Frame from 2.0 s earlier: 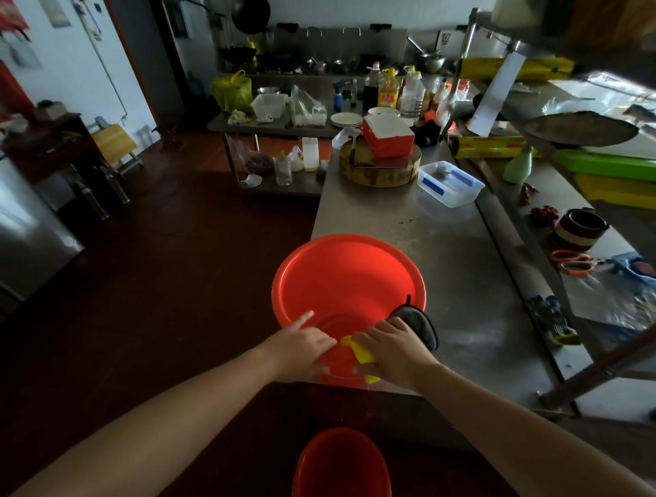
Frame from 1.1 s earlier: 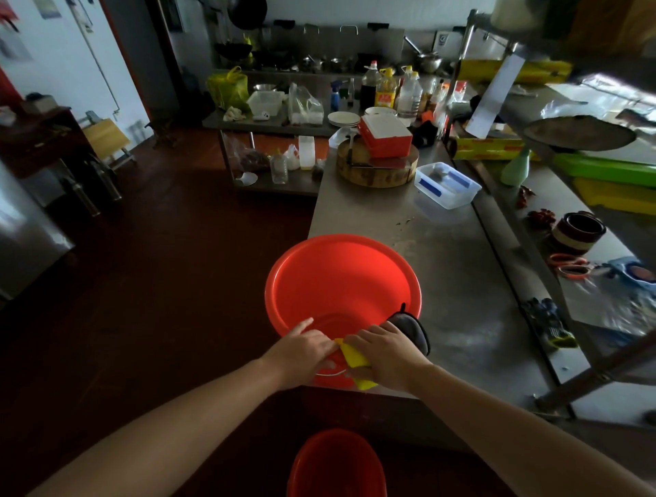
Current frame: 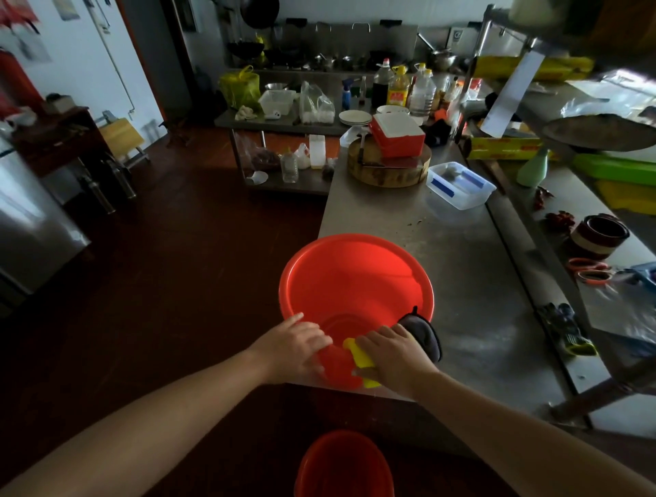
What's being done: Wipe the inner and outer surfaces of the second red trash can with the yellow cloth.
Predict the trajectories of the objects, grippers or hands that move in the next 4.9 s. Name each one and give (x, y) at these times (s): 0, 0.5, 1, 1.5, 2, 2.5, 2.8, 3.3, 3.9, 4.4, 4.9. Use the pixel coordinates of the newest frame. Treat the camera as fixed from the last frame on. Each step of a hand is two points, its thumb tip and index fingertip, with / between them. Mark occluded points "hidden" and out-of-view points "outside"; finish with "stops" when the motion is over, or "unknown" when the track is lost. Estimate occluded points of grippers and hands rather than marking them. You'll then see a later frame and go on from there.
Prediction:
red plastic trash can with wire handle: (355, 300) (356, 303) (354, 306) (353, 308) (355, 311) (355, 311) (355, 311) (355, 311) (358, 302) (360, 319) (369, 329)
yellow and black cloth: (387, 348) (401, 341) (403, 344) (413, 330) (371, 297) (373, 292) (361, 311) (359, 314) (356, 330) (358, 369) (365, 373)
left hand: (321, 361)/(328, 336) (306, 348)/(315, 332) (315, 358)/(321, 351) (328, 364)/(331, 347) (374, 315)/(368, 284) (367, 289)/(368, 280) (349, 302)/(352, 277) (318, 323)/(328, 307) (293, 338)/(298, 336) (298, 395)/(301, 373) (296, 403)/(295, 366)
right hand: (353, 375)/(360, 343) (380, 372)/(378, 342) (391, 379)/(382, 345) (406, 360)/(386, 337) (386, 294)/(377, 284) (384, 305)/(379, 278) (380, 304)/(381, 304) (383, 312)/(380, 310) (386, 329)/(385, 329) (369, 383)/(371, 371) (380, 385)/(378, 371)

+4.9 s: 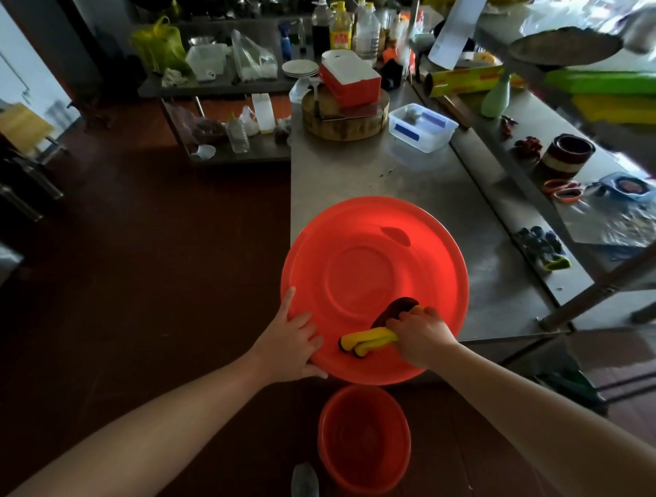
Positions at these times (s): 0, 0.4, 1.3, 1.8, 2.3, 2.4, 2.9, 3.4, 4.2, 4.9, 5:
red plastic trash can with wire handle: (373, 288) (372, 292) (386, 308) (377, 307) (386, 297) (391, 298) (369, 285) (370, 286) (378, 305) (384, 307) (386, 308)
yellow and black cloth: (379, 331) (375, 330) (376, 334) (370, 329) (391, 316) (377, 323) (389, 301) (363, 324) (400, 330) (411, 336) (410, 341)
left hand: (321, 377)/(309, 340) (329, 381)/(312, 348) (337, 406)/(315, 373) (333, 406)/(323, 377) (340, 391)/(324, 366) (343, 391)/(329, 365) (347, 382)/(326, 362) (350, 385)/(329, 364) (344, 408)/(329, 380) stops
right hand: (398, 339)/(391, 326) (368, 350)/(361, 340) (347, 347)/(357, 331) (340, 329)/(345, 324) (365, 324)/(383, 317) (347, 319)/(369, 321) (373, 312)/(386, 299) (342, 334)/(357, 328) (387, 356)/(393, 342) (398, 366)/(404, 353) (393, 375)/(396, 355)

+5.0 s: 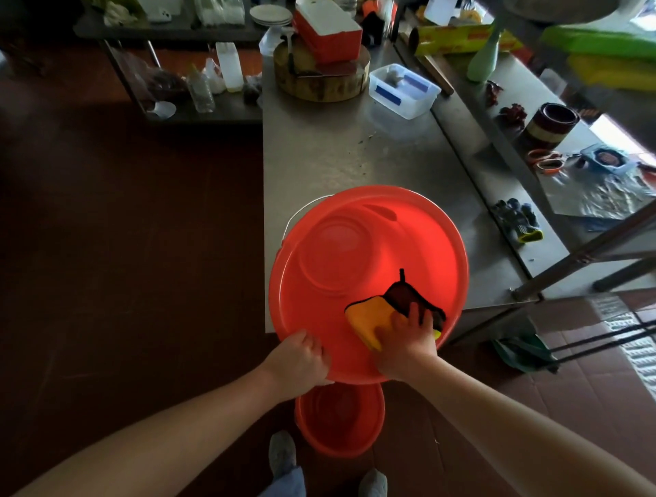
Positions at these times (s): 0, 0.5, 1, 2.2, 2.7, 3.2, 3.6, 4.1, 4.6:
red plastic trash can with wire handle: (367, 281) (373, 284) (361, 268) (358, 260) (369, 266) (359, 257) (369, 254) (373, 258) (374, 264)
yellow and black cloth: (392, 315) (363, 313) (349, 300) (352, 301) (387, 331) (387, 319) (387, 319) (400, 316) (358, 296)
left hand: (327, 385)/(307, 359) (330, 391)/(312, 363) (330, 374)/(310, 355) (327, 369)/(307, 347) (313, 356)/(294, 330) (297, 326)/(290, 305) (325, 364)/(315, 337) (320, 326)/(323, 313) (319, 353)/(319, 331)
right hand: (374, 349)/(377, 329) (341, 335)/(346, 320) (332, 323)/(337, 315) (332, 312)/(337, 304) (363, 351)/(360, 328) (392, 359)/(372, 327) (392, 363)/(372, 325) (403, 355)/(380, 321) (333, 302)/(336, 294)

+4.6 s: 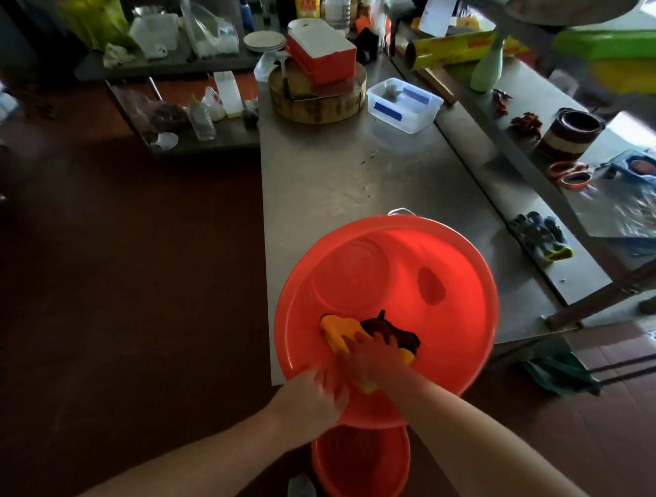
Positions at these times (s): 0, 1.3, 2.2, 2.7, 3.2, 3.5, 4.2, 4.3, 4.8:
red plastic trash can with wire handle: (384, 310) (393, 326) (389, 332) (379, 332) (380, 325) (380, 307) (378, 306) (377, 307) (389, 312)
yellow and black cloth: (369, 343) (381, 355) (378, 391) (397, 383) (409, 378) (385, 372) (370, 340) (377, 357) (378, 349)
left hand: (328, 420)/(327, 393) (317, 422)/(321, 401) (313, 422)/(316, 399) (321, 432)/(311, 392) (330, 431)/(311, 402) (344, 424)/(322, 396) (335, 418)/(319, 396) (332, 414)/(316, 393) (341, 421)/(321, 402)
right hand: (342, 353)/(345, 341) (362, 373)/(365, 347) (353, 414)/(358, 378) (373, 409)/(376, 379) (388, 406)/(389, 373) (357, 388)/(361, 362) (348, 354)/(359, 334) (354, 374)/(356, 348) (356, 364)/(363, 340)

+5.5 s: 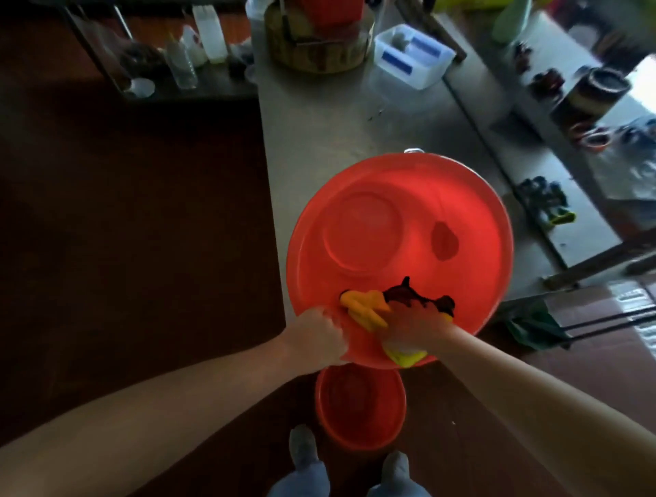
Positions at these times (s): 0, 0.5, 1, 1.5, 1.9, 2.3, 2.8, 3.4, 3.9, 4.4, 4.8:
red plastic trash can with wire handle: (397, 256) (412, 248) (419, 235) (420, 238) (415, 247) (423, 247) (419, 252) (421, 257) (413, 245) (429, 246) (431, 259)
yellow and black cloth: (396, 317) (420, 322) (415, 311) (431, 307) (426, 312) (428, 308) (409, 283) (382, 289) (422, 309) (423, 322) (408, 302)
left hand: (349, 360)/(329, 342) (312, 298)/(310, 280) (387, 343)/(359, 305) (371, 338)/(341, 298) (381, 352)/(353, 301) (379, 347)/(348, 310) (357, 345)/(335, 319) (371, 357)/(344, 338) (356, 340)/(330, 318) (391, 355)/(369, 319) (381, 364)/(356, 329)
right hand: (374, 327)/(383, 301) (438, 378)/(404, 320) (421, 356)/(399, 309) (449, 351)/(420, 306) (445, 358)/(420, 317) (418, 343)/(413, 305) (395, 295)/(399, 281) (361, 300)/(369, 284) (406, 332)/(404, 305) (422, 369)/(404, 318) (384, 307)/(390, 292)

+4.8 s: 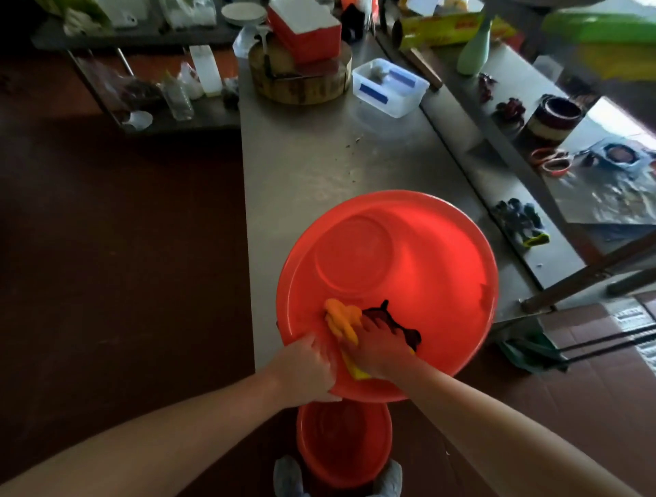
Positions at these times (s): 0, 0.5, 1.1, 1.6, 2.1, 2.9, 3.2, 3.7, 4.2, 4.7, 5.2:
red plastic trash can with wire handle: (385, 290) (387, 287) (376, 279) (381, 289) (390, 298) (380, 297) (393, 310) (382, 293) (394, 289) (383, 284) (390, 287)
yellow and black cloth: (367, 333) (390, 297) (399, 300) (371, 339) (373, 352) (387, 362) (373, 321) (373, 334) (374, 336) (370, 320) (408, 363)
left hand: (334, 399)/(310, 363) (346, 407)/(314, 379) (349, 396)/(321, 371) (342, 407)/(319, 384) (338, 410)/(318, 391) (341, 412)/(317, 372) (333, 420)/(315, 385) (342, 408)/(318, 389) (355, 405)/(327, 388) (340, 392)/(316, 380) (305, 347)/(296, 353)
right hand: (341, 339)/(352, 322) (380, 320)/(384, 309) (395, 324)/(393, 313) (362, 367)/(355, 339) (352, 372)/(353, 347) (362, 385)/(367, 357) (352, 349)/(356, 331) (352, 359)/(354, 339) (350, 346)/(353, 321) (349, 328)/(348, 313) (395, 391)/(385, 353)

